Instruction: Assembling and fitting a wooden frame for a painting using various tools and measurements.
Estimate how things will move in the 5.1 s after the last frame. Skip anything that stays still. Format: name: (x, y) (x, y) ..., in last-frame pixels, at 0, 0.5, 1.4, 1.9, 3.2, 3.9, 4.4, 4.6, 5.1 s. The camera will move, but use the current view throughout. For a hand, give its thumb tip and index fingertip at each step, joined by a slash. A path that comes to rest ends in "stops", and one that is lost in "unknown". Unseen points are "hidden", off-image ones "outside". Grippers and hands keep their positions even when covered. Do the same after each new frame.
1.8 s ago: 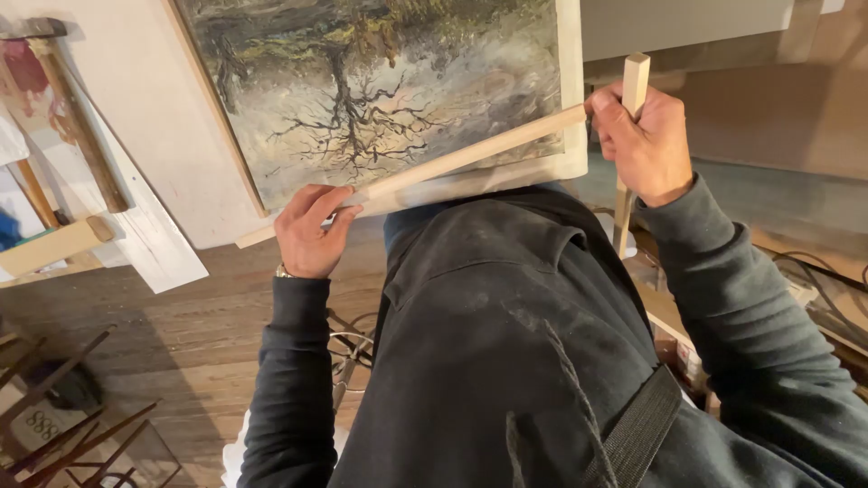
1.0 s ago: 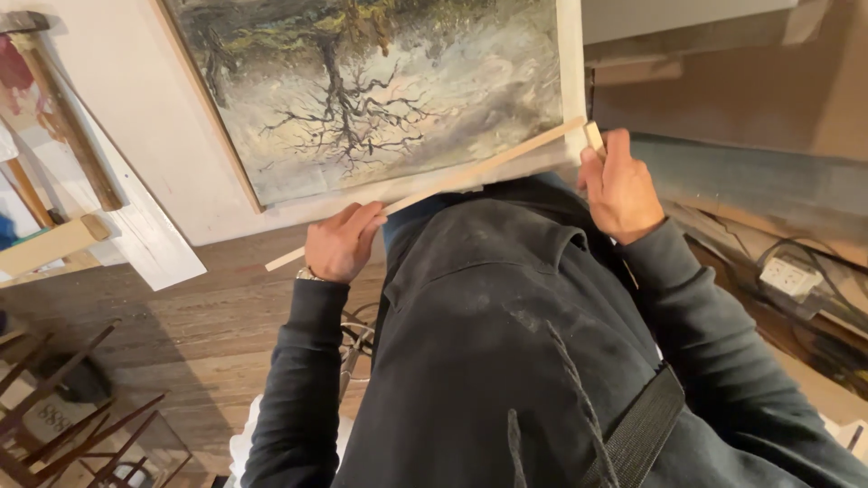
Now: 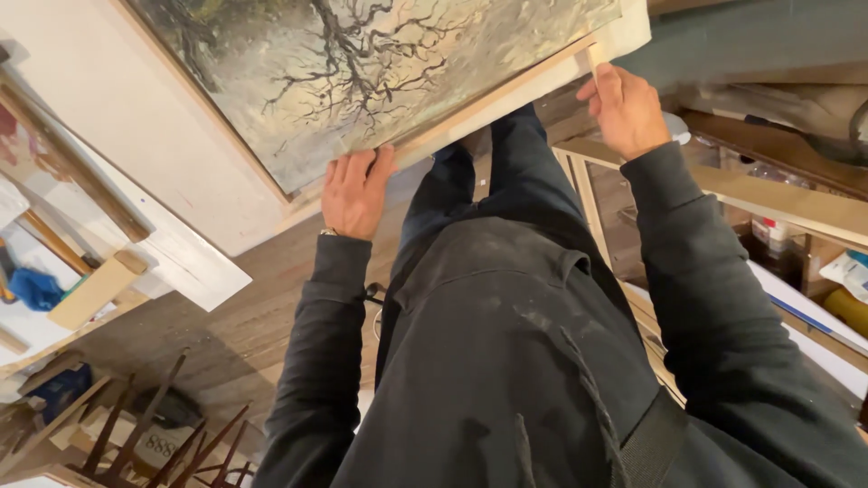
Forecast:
thin light wooden strip: (437, 134) (433, 128) (433, 126) (433, 127) (456, 129) (424, 175) (408, 194) (451, 156) (468, 134)
thin light wooden strip: (608, 98) (600, 88) (599, 90) (602, 88) (629, 117) (628, 180) hidden hidden hidden
green pencil: hidden hidden hidden hidden (117, 287) (117, 287) (117, 287) (117, 287) (94, 290)
left hand: (393, 168)/(389, 147) (383, 167)/(390, 142) (380, 163)/(389, 143) (381, 163)/(391, 144) (139, 266)/(130, 262) (267, 258)/(247, 252) (261, 281)/(241, 277) (228, 286)/(216, 282) (42, 328)/(44, 312)
right hand: (605, 66)/(587, 97) (585, 54)/(588, 95) (558, 58)/(584, 99) (556, 60)/(584, 104) (579, 59)/(608, 87) (580, 86)/(608, 132) (561, 95)/(591, 129) (571, 91)/(604, 121) (576, 74)/(604, 110)

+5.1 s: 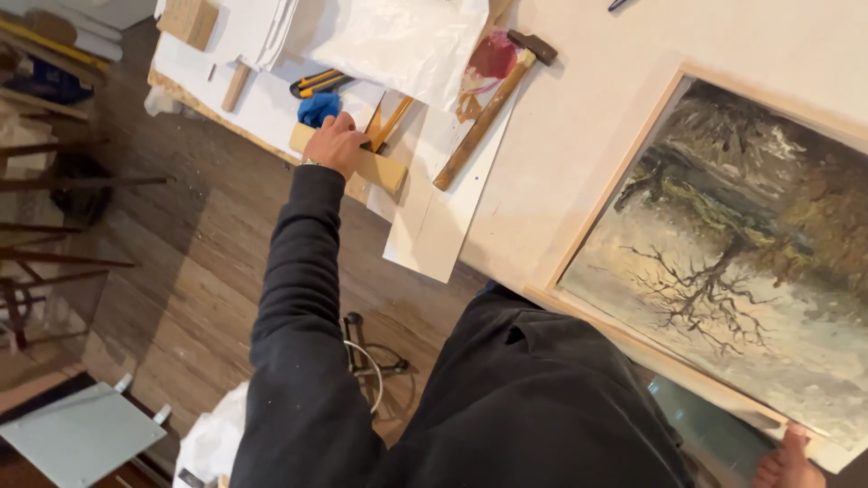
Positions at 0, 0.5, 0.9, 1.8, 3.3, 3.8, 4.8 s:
thin light wooden strip: (658, 361) (644, 353) (678, 360) (729, 381) (731, 380) (728, 376) (725, 377)
thin light wooden strip: hidden outside (802, 460) (809, 461) (803, 458) (800, 454) (797, 454)
green pencil: (346, 141) (436, 167) (542, 198) (811, 409) (824, 423) (833, 434) (860, 447)
left hand: (353, 143)/(365, 138) (362, 115)/(384, 122) (627, 203)/(639, 207) outside outside outside outside
right hand: (793, 427)/(789, 468) (794, 432)/(764, 466) (809, 432)/(772, 460) (810, 429)/(780, 460) (809, 430)/(774, 460) stops

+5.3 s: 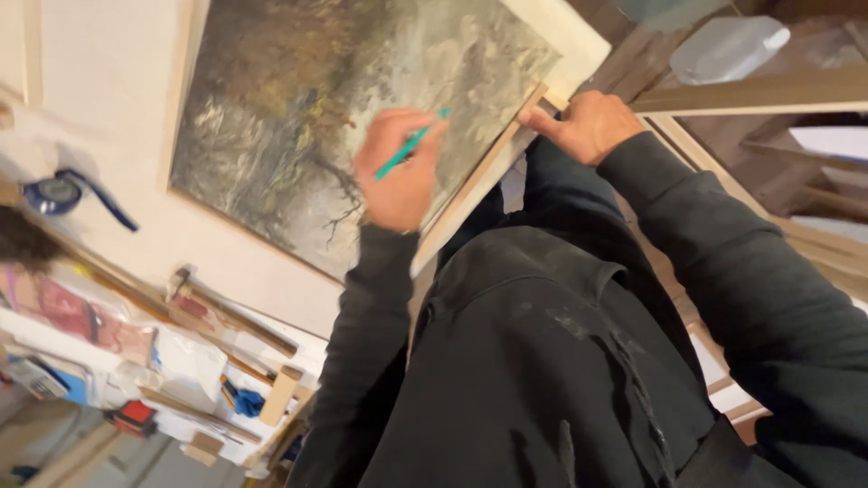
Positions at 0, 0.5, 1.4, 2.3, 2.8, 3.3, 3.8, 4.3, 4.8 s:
thin light wooden strip: (464, 190) (467, 182) (458, 225) (481, 233) (483, 224) (481, 214) (485, 216) stops
thin light wooden strip: (570, 114) (582, 90) (576, 131) outside (584, 9) outside outside (513, 12) (514, 10)
green pencil: (410, 145) (226, 342) (290, 344) stops
left hand: (440, 128)/(427, 123) (258, 343)/(247, 351) (410, 291)/(406, 281) (429, 289)/(424, 279) (435, 279)/(429, 267) (443, 272)/(435, 263) (452, 268)/(444, 263) stops
right hand: (523, 117)/(578, 139) (536, 89)/(590, 111) (529, 132)/(575, 144) outside (586, 17)/(569, 7) (556, 43)/(542, 14) (532, 37)/outside (536, 35)/outside (539, 31)/outside

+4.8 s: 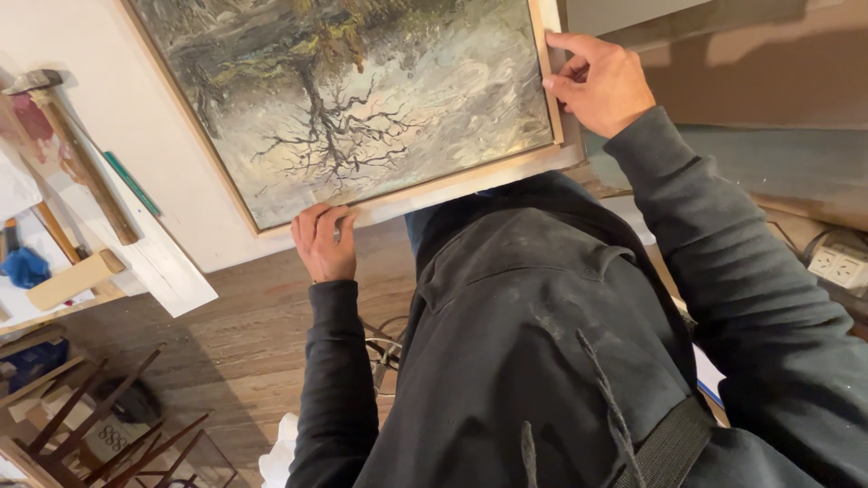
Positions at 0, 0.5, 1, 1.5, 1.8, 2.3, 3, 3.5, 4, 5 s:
thin light wooden strip: (414, 195) (412, 195) (431, 195) (422, 164) (420, 141) outside outside (335, 33) (438, 194) (434, 174)
thin light wooden strip: (542, 52) (542, 51) (566, 22) outside outside outside outside outside (617, 12) (574, 48)
left hand: (351, 215)/(343, 211) (352, 220)/(348, 215) (357, 231)/(364, 220) (339, 209)/(345, 198) (330, 193)/(333, 179) (208, 116)/(209, 93) (198, 81)/(197, 55) (249, 128)/(226, 101) (373, 225)/(366, 214) (387, 201)/(384, 189)
right hand: (548, 82)/(549, 38) (556, 79)/(567, 39) (586, 54)/(578, 8) (601, 4)/outside outside outside outside outside (625, 83)/(609, 41) (567, 31)/(583, 29)

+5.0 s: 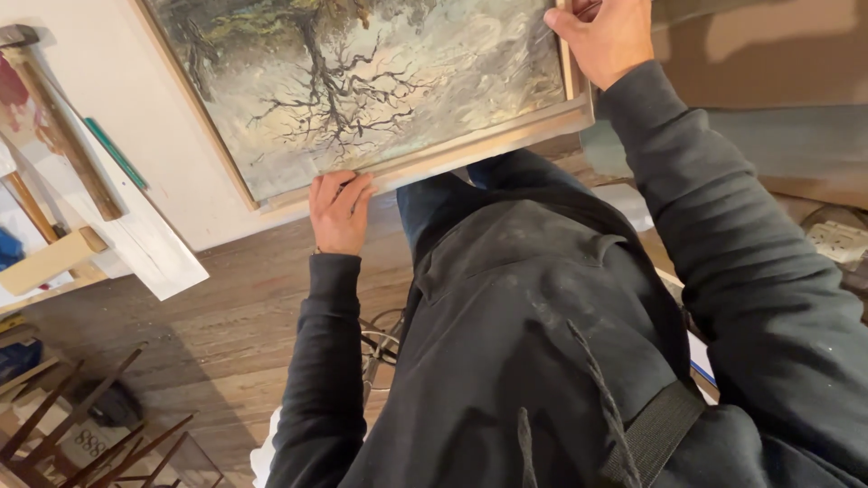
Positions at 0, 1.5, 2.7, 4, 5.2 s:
thin light wooden strip: (562, 34) (562, 24) outside (577, 42) (563, 36)
left hand: (372, 190)/(368, 177) (349, 186)/(320, 173) (312, 202)/(262, 181) (310, 205)/(264, 154) (303, 212)/(254, 157)
right hand: (554, 17)/(570, 15) (571, 114)/(572, 60) (583, 114)/(576, 46) (582, 125)/(581, 56) (575, 110)/(574, 51)

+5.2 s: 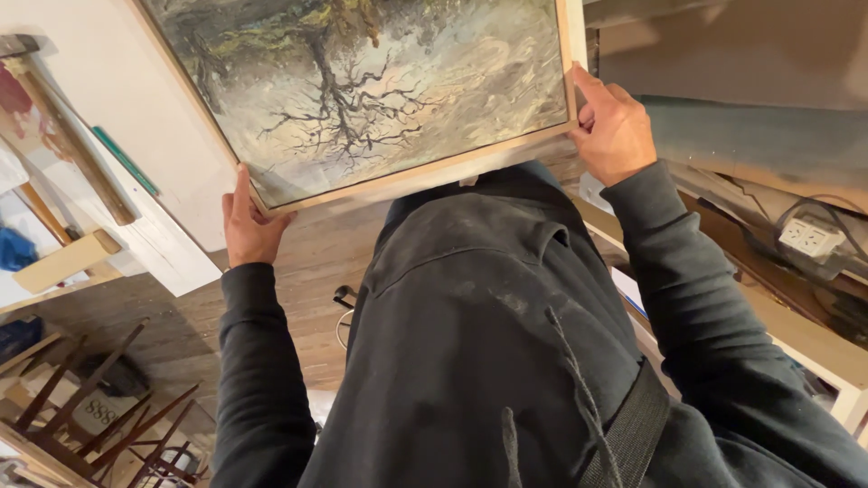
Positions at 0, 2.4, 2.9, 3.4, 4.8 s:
thin light wooden strip: (418, 174) (403, 187) (409, 187) (438, 170) (441, 151)
thin light wooden strip: (566, 52) hidden hidden (620, 24) (577, 14)
left hand: (293, 221)/(240, 165) (298, 213)/(273, 159) (312, 208)/(277, 163) (292, 218)/(261, 173) (292, 196)/(271, 149)

